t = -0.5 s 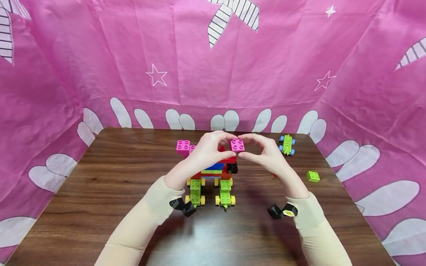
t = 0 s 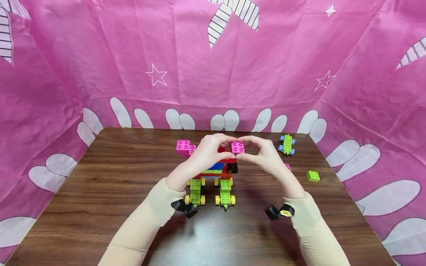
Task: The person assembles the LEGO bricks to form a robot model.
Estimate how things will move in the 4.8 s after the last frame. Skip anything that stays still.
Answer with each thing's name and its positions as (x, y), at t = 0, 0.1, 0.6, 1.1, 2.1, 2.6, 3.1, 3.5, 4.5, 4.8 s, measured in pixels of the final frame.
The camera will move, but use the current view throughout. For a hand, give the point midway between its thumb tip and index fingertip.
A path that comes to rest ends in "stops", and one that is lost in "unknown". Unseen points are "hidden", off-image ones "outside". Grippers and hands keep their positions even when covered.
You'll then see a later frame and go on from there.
left hand: (240, 148) (241, 149) (239, 150) (235, 154) stops

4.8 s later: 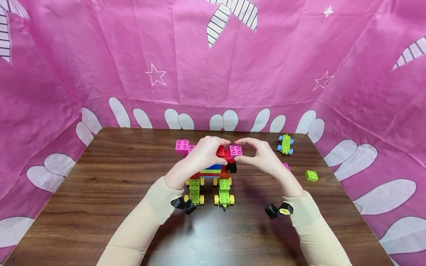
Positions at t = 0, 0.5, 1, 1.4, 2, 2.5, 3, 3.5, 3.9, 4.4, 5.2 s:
pink square brick: (287, 166) (287, 166) (287, 166) (287, 166) (287, 166) (285, 167) (286, 166) (282, 154) (272, 147) (255, 140) (245, 145)
right hand: (240, 152) (261, 147) (281, 151) (291, 157) (291, 166) (289, 168) (290, 167) (287, 156) (276, 149) (259, 141) (247, 146)

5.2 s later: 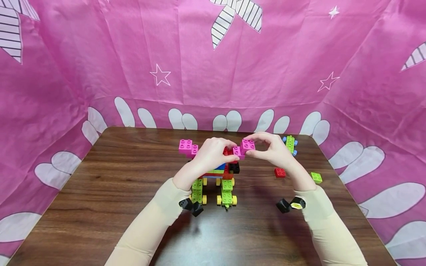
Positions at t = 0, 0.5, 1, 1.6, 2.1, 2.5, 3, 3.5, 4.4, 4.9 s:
right hand: (250, 146) (250, 148) (249, 149) (248, 149) (248, 149) (247, 149) (247, 149) (247, 149) (249, 149) (260, 149)

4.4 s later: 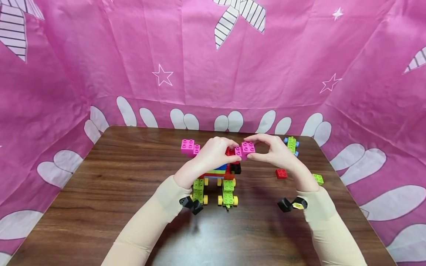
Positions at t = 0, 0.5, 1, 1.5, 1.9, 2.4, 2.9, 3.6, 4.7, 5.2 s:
red square brick: (282, 174) (282, 174) (282, 174) (282, 174) (282, 174) (282, 174) (281, 174) (280, 173) (270, 140) (248, 126)
left hand: (245, 154) (244, 152) (238, 148) (226, 149) (219, 151) (215, 153) (214, 153) unknown
right hand: (251, 150) (262, 150) (274, 153) (284, 161) (286, 167) (285, 171) (285, 174) (285, 173) (275, 140) (252, 125)

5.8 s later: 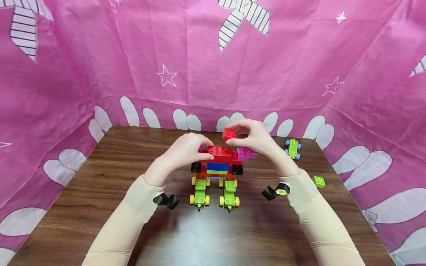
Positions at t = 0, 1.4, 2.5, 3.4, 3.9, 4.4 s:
red square brick: (230, 134) (221, 146) stops
right hand: (231, 136) (222, 149) (221, 151) (225, 149) stops

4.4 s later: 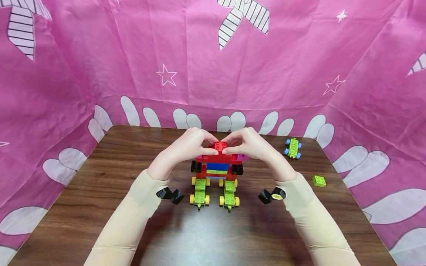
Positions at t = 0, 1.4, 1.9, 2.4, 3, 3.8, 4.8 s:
right hand: (226, 149) (226, 149) (226, 149) (235, 143) (279, 134) (314, 156) (320, 176)

